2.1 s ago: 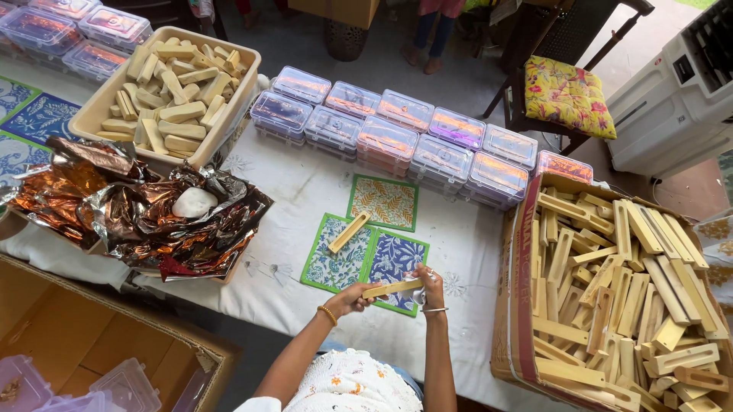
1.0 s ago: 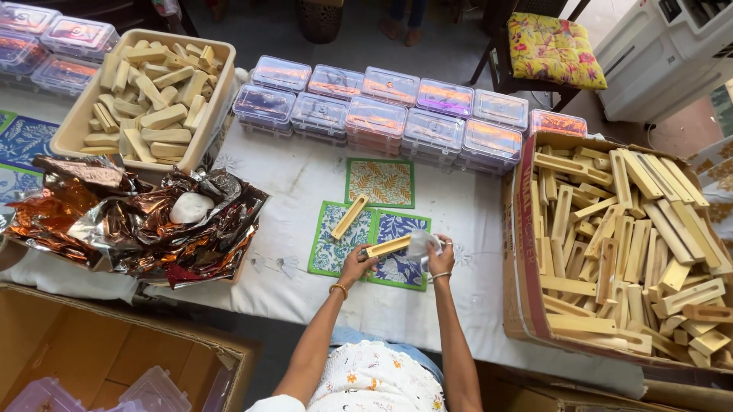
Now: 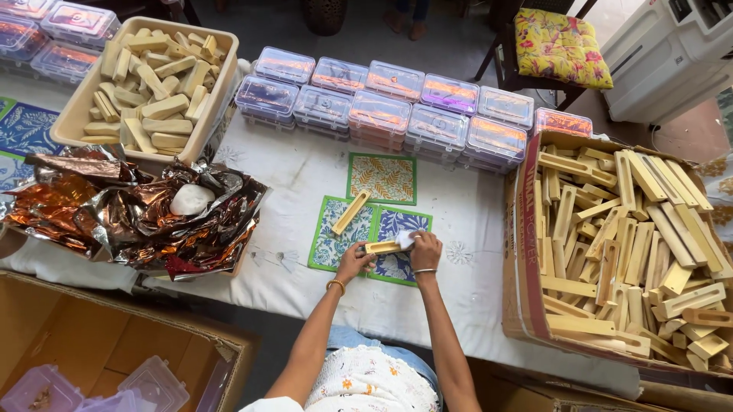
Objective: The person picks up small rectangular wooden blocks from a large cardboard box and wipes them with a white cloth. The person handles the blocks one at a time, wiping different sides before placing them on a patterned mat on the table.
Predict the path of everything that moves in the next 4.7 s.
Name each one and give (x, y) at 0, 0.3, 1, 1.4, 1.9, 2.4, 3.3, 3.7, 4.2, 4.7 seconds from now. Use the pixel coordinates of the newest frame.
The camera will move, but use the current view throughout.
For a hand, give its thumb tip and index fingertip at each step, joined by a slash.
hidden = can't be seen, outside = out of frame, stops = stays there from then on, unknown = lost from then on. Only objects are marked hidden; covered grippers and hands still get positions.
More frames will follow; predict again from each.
white wiping cloth: (407, 239) (372, 246) (388, 246) (385, 248) (380, 245) (400, 247) (383, 244) (396, 242) (400, 243) (394, 245)
right hand: (418, 241)/(412, 234) (383, 251)/(376, 246) (397, 248)/(396, 248) (393, 247)/(389, 246) (390, 248)/(387, 245) (408, 247)/(405, 243) (393, 247)/(390, 241) (408, 248)/(403, 242) (413, 249)/(404, 242) (404, 253)/(397, 243)

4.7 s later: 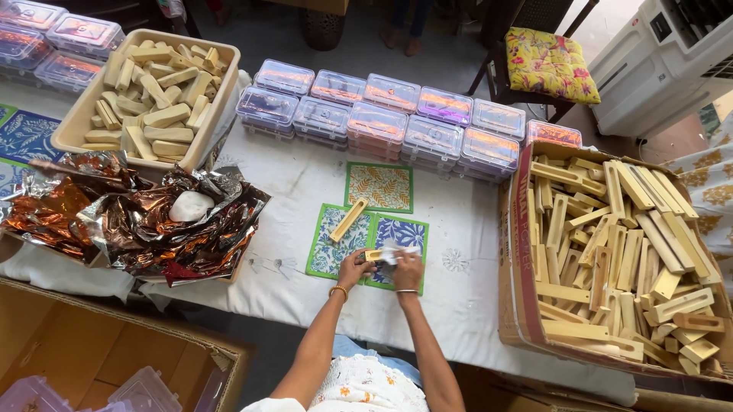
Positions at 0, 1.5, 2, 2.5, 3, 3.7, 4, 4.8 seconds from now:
grooved wooden block: (387, 254) (395, 254) (394, 254) (386, 252) (392, 250) (389, 254) (397, 255) (422, 229)
grooved wooden block: (348, 220) (348, 220) (348, 220) (348, 220) (348, 220) (348, 220) (348, 220) (383, 244)
white wiping cloth: (392, 254) (370, 252) (390, 248) (409, 246) (373, 250) (455, 254) (492, 255) (492, 255)
left hand: (373, 263)/(373, 248) (360, 248)/(368, 255) (367, 255)/(370, 251) (362, 251)/(369, 252) (359, 249)/(365, 252) (371, 261)/(370, 255) (378, 267)/(377, 255) (362, 247)/(363, 232)
right hand: (402, 262)/(395, 252) (372, 271)/(362, 254) (377, 260)/(381, 243) (396, 248)/(402, 233) (363, 269)/(363, 248) (457, 257)/(470, 239) (415, 265)/(437, 233) (431, 244)/(424, 238)

